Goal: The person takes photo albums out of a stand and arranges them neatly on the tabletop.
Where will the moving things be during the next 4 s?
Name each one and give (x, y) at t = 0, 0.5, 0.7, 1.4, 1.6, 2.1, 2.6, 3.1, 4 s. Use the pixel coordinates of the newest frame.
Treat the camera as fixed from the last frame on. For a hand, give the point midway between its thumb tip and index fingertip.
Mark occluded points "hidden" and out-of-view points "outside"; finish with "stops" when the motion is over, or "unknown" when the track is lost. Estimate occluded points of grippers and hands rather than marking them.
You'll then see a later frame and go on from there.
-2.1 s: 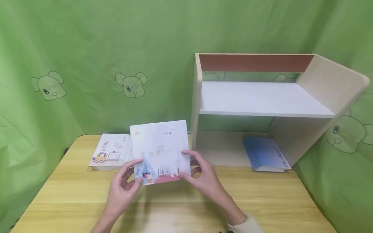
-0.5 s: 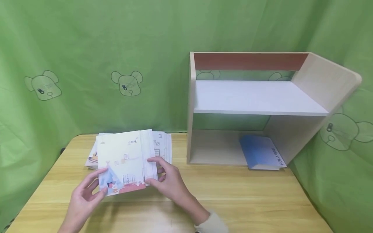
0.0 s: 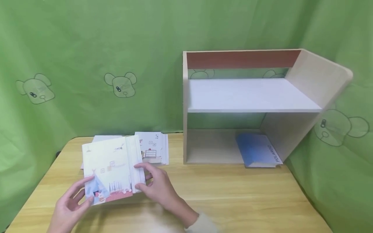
stack of cream booklets with tent illustration: (113, 169) (102, 174) (99, 178) (92, 187) (91, 189) (89, 194) stops
left hand: (104, 187) (92, 190) (89, 192) (81, 196) (81, 198) (81, 201) stops
right hand: (146, 176) (135, 180) (131, 184) (122, 193) (121, 195) (119, 199) (116, 200) stops

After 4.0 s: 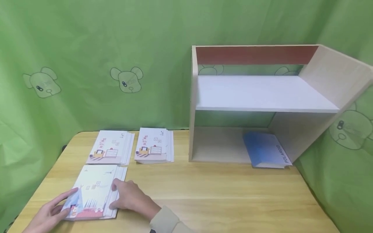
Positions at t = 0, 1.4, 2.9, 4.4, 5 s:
left hand: (87, 197) (91, 188) (121, 162) (166, 151) (180, 152)
right hand: (121, 198) (129, 192) (163, 168) (202, 155) (215, 154)

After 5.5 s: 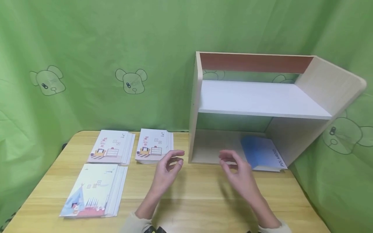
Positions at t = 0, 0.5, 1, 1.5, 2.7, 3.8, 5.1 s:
left hand: (193, 156) (202, 157) (214, 157) (223, 157) (248, 157) (262, 158) (266, 158)
right hand: (229, 158) (240, 158) (252, 158) (264, 160) (291, 162) (294, 166) (288, 167)

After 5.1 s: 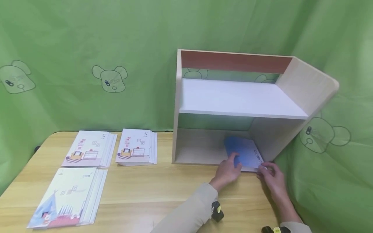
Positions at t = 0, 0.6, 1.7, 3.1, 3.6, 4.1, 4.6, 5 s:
stack of blue Polaroid albums: (245, 153) (245, 155) (245, 156) (234, 156) (233, 158) (230, 159) (228, 162) (224, 164)
left hand: (248, 157) (247, 159) (244, 162) (236, 164) (233, 166) (230, 168) (227, 171) (224, 173)
right hand: (268, 164) (266, 166) (266, 167) (257, 165) (256, 168) (255, 169) (252, 173) (248, 174)

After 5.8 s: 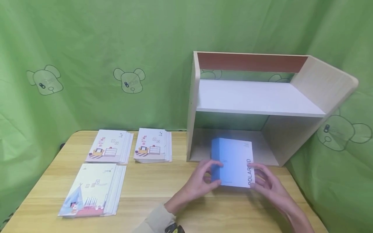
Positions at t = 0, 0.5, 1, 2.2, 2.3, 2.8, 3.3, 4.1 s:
stack of blue Polaroid albums: (233, 162) (228, 163) (222, 165) (203, 167) (201, 166) (193, 166) (185, 163) (173, 169)
left hand: (231, 173) (226, 174) (220, 176) (200, 177) (198, 177) (189, 176) (181, 174) (168, 179)
right hand: (257, 173) (252, 173) (246, 175) (228, 176) (226, 176) (217, 175) (209, 172) (197, 178)

